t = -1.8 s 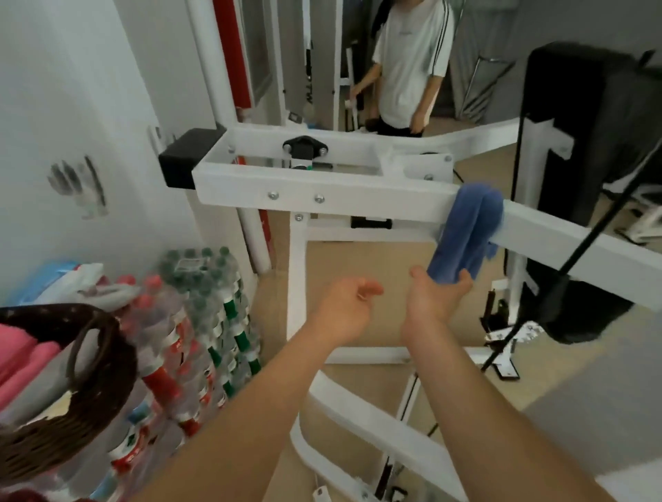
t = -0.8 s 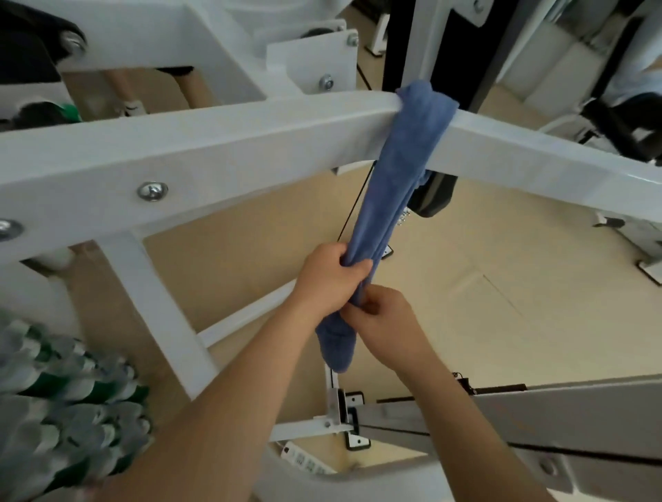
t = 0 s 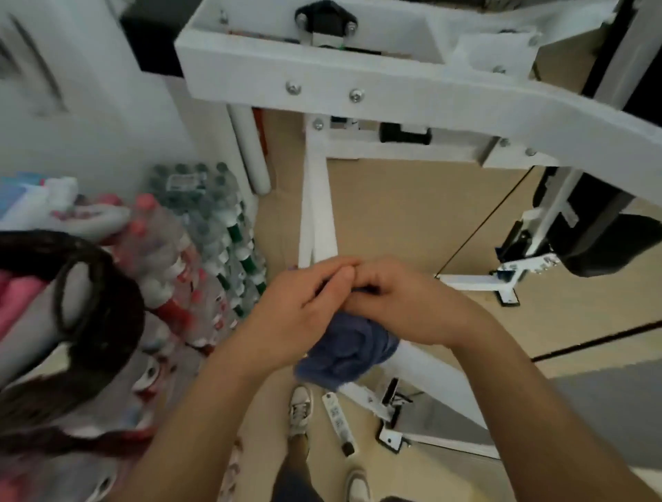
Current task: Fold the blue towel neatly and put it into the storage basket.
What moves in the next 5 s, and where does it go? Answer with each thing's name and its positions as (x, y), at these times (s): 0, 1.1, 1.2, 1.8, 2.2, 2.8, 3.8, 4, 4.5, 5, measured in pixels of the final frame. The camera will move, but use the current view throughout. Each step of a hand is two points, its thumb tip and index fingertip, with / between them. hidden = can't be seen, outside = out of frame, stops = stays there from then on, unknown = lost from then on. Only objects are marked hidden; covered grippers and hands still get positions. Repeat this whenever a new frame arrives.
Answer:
blue towel: (346, 347) hidden hidden outside outside hidden outside outside outside hidden
right hand: (328, 294)/(318, 307) outside outside outside outside outside outside outside outside outside

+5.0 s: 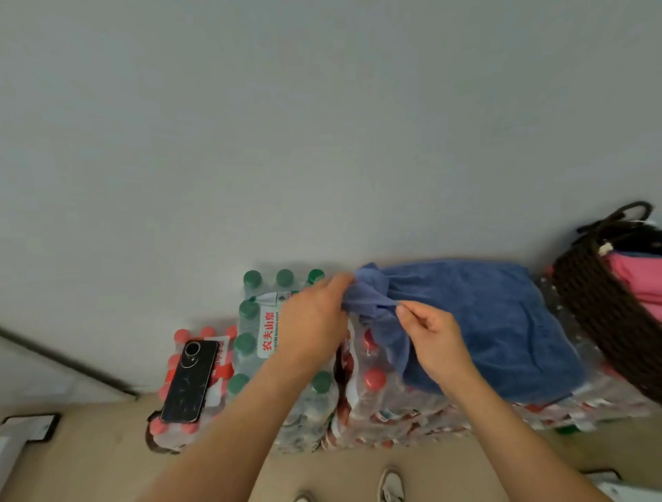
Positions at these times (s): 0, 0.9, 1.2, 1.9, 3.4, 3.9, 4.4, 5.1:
blue towel: (471, 326) (412, 324) (395, 338) (371, 333) (349, 320) (335, 338) (378, 335) (440, 319)
left hand: (337, 302)/(350, 276) (255, 344)/(263, 337) (241, 426)/(261, 393) (226, 388)/(237, 394) (219, 315)/(215, 302) (220, 378)/(226, 348) (234, 301)/(229, 295) (340, 237)/(348, 223)
right hand: (396, 309)/(385, 310) (295, 317)/(286, 316) (290, 338)/(294, 331) (261, 304)/(263, 287) (260, 278)/(258, 267) (200, 353)/(204, 349) (243, 342)/(239, 359) (405, 312)/(412, 344)

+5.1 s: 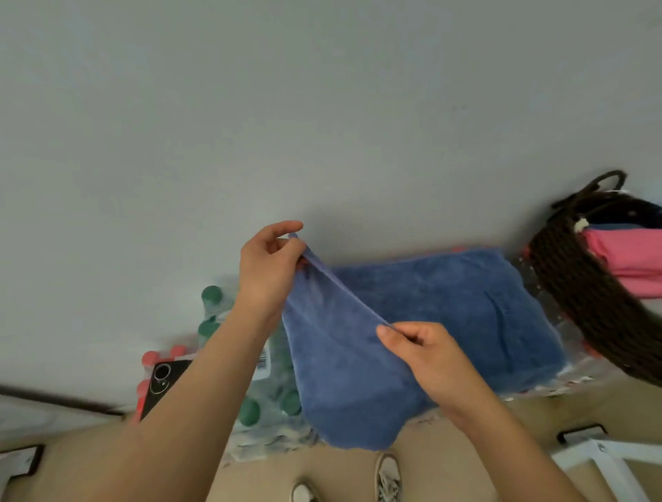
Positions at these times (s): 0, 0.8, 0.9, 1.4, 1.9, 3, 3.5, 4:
blue towel: (414, 326) (442, 334) (435, 334) (424, 339) (306, 343) (340, 350) (337, 362) (352, 347)
left hand: (299, 245)/(306, 228) (359, 302)/(349, 270) (356, 300)/(345, 269) (327, 292)/(332, 278) (169, 306)/(185, 284) (345, 272)/(356, 265) (355, 256)/(356, 253) (361, 242)/(340, 270)
right hand: (373, 325)/(386, 354) (482, 282)/(500, 256) (475, 278)/(490, 252) (458, 262)/(458, 262) (339, 287)/(345, 282) (372, 255)/(371, 256) (362, 261)/(349, 254) (368, 254)/(362, 249)

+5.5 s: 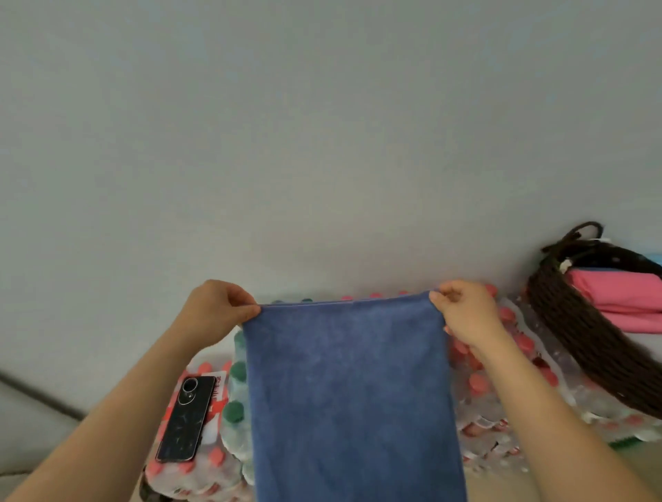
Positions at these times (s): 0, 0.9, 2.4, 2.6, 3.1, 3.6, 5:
blue towel: (352, 402) (343, 358) (340, 364) (341, 363) (343, 364) (344, 369) (360, 346)
left hand: (256, 309)/(256, 313) (265, 290)/(256, 298) (266, 428)/(256, 433) (268, 434)/(268, 446) (269, 433)/(269, 445) (269, 447)/(255, 445) (272, 336)/(283, 313)
right hand: (430, 294)/(430, 300) (398, 280)/(402, 288) (431, 408)/(436, 410) (431, 411)/(434, 416) (431, 413)/(435, 418) (438, 422)/(447, 422) (348, 362)/(353, 374)

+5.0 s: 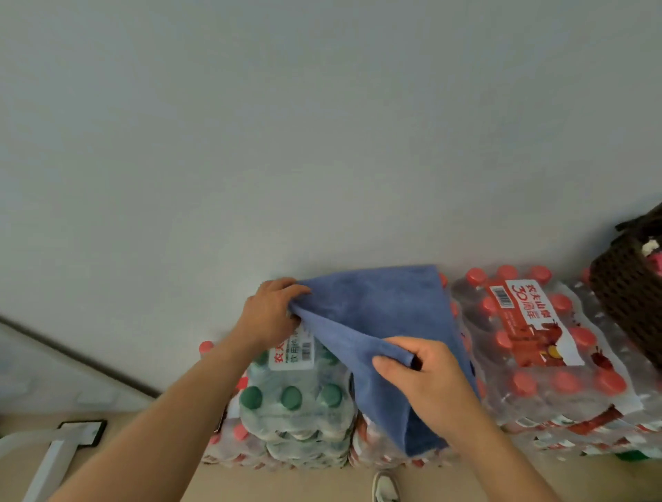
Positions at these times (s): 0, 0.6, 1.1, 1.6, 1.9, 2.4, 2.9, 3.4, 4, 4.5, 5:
blue towel: (388, 336) (410, 209) (387, 325) (387, 403) (392, 371) (384, 346) (381, 343) (384, 346) (382, 252) (383, 327) (381, 325)
left hand: (293, 319)/(305, 294) (272, 177)/(283, 175) (271, 374)/(283, 373) (284, 471)/(289, 484) (285, 348)/(296, 358) (298, 305)/(301, 311) (297, 301)/(296, 305) (305, 319)/(303, 308) (281, 284)/(293, 265) (287, 380)/(312, 373) (347, 375)/(360, 359)
right hand: (374, 357)/(379, 371) (492, 128)/(493, 116) (515, 349)/(504, 346) (513, 460)/(507, 464) (506, 355)/(501, 349) (466, 299)/(462, 298) (457, 295)/(454, 293) (453, 308)/(435, 293) (488, 260)/(480, 251) (496, 366)/(480, 349) (452, 355)/(440, 350)

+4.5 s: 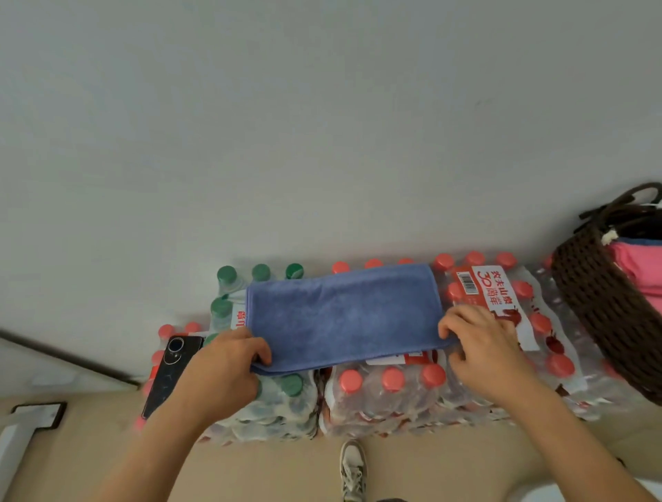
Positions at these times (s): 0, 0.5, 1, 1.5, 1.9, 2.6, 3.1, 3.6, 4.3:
blue towel: (346, 316) (344, 313) (375, 339) (378, 339) (374, 341) (378, 355) (382, 358) (383, 347) (380, 327)
left hand: (244, 373)/(270, 364) (309, 365)/(322, 349) (357, 348)/(362, 343) (342, 343)/(350, 338) (353, 361)/(354, 336) (348, 430)/(344, 424) (350, 447)/(360, 408) (366, 430)/(368, 423) (339, 291)/(341, 289)
right hand: (456, 354)/(442, 338) (414, 344)/(404, 339) (446, 296)/(429, 282) (392, 261)/(392, 253) (369, 318)/(365, 294) (405, 422)/(415, 424) (437, 427)/(439, 424) (426, 445)/(414, 429) (395, 284)/(391, 281)

